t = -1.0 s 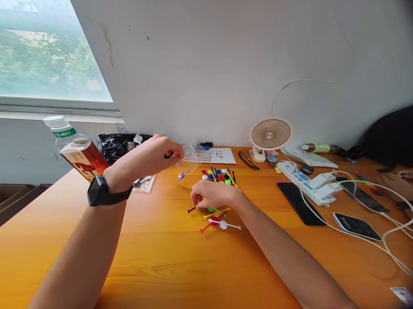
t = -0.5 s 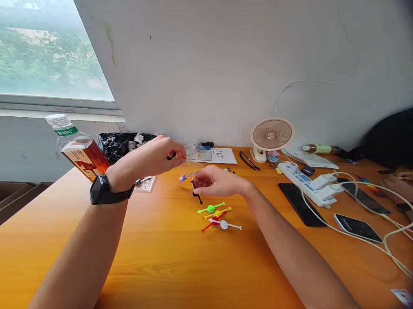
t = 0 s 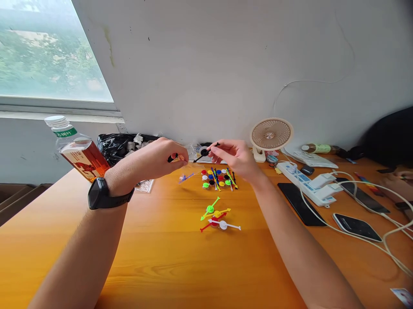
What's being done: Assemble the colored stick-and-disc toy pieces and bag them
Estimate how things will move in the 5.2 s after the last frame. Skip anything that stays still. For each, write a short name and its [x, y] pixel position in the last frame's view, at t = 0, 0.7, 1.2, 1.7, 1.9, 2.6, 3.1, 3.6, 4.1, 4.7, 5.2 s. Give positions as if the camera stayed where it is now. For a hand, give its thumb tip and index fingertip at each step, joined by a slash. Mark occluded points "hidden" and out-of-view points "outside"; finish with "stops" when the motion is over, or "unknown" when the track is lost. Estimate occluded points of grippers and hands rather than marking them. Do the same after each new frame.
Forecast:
clear plastic bag: [187, 171] [199, 177] [195, 182] [203, 179] [207, 179] [192, 189] [165, 222] [164, 206] [174, 187] [183, 182] [183, 180]
black stick-and-disc toy piece: [205, 153] [197, 171] [190, 187] [200, 189] [205, 190] [191, 199] [177, 211] [180, 203] [189, 194] [188, 191] [181, 188]
blue stick-and-disc toy piece: [183, 178] [194, 188] [190, 196] [206, 193] [212, 195] [196, 204] [185, 212] [186, 206] [192, 201] [191, 199] [180, 194]
left hand: [185, 161]/[188, 165] [196, 163]/[199, 169] [198, 161]/[198, 166] [197, 146]/[199, 137] [198, 156]/[201, 143] [186, 164]/[190, 168] [180, 173]/[183, 170] [180, 173]/[181, 167] [169, 180]/[168, 166] [172, 165]/[179, 163] [182, 162]/[179, 163]
right hand: [210, 148]/[208, 152] [201, 165]/[201, 170] [204, 166]/[201, 173] [213, 174]/[214, 176] [210, 169]/[209, 170] [199, 170]/[198, 173] [181, 229]/[170, 193] [177, 219]/[167, 184] [181, 201]/[185, 183] [182, 195]/[191, 178] [179, 189]/[185, 179]

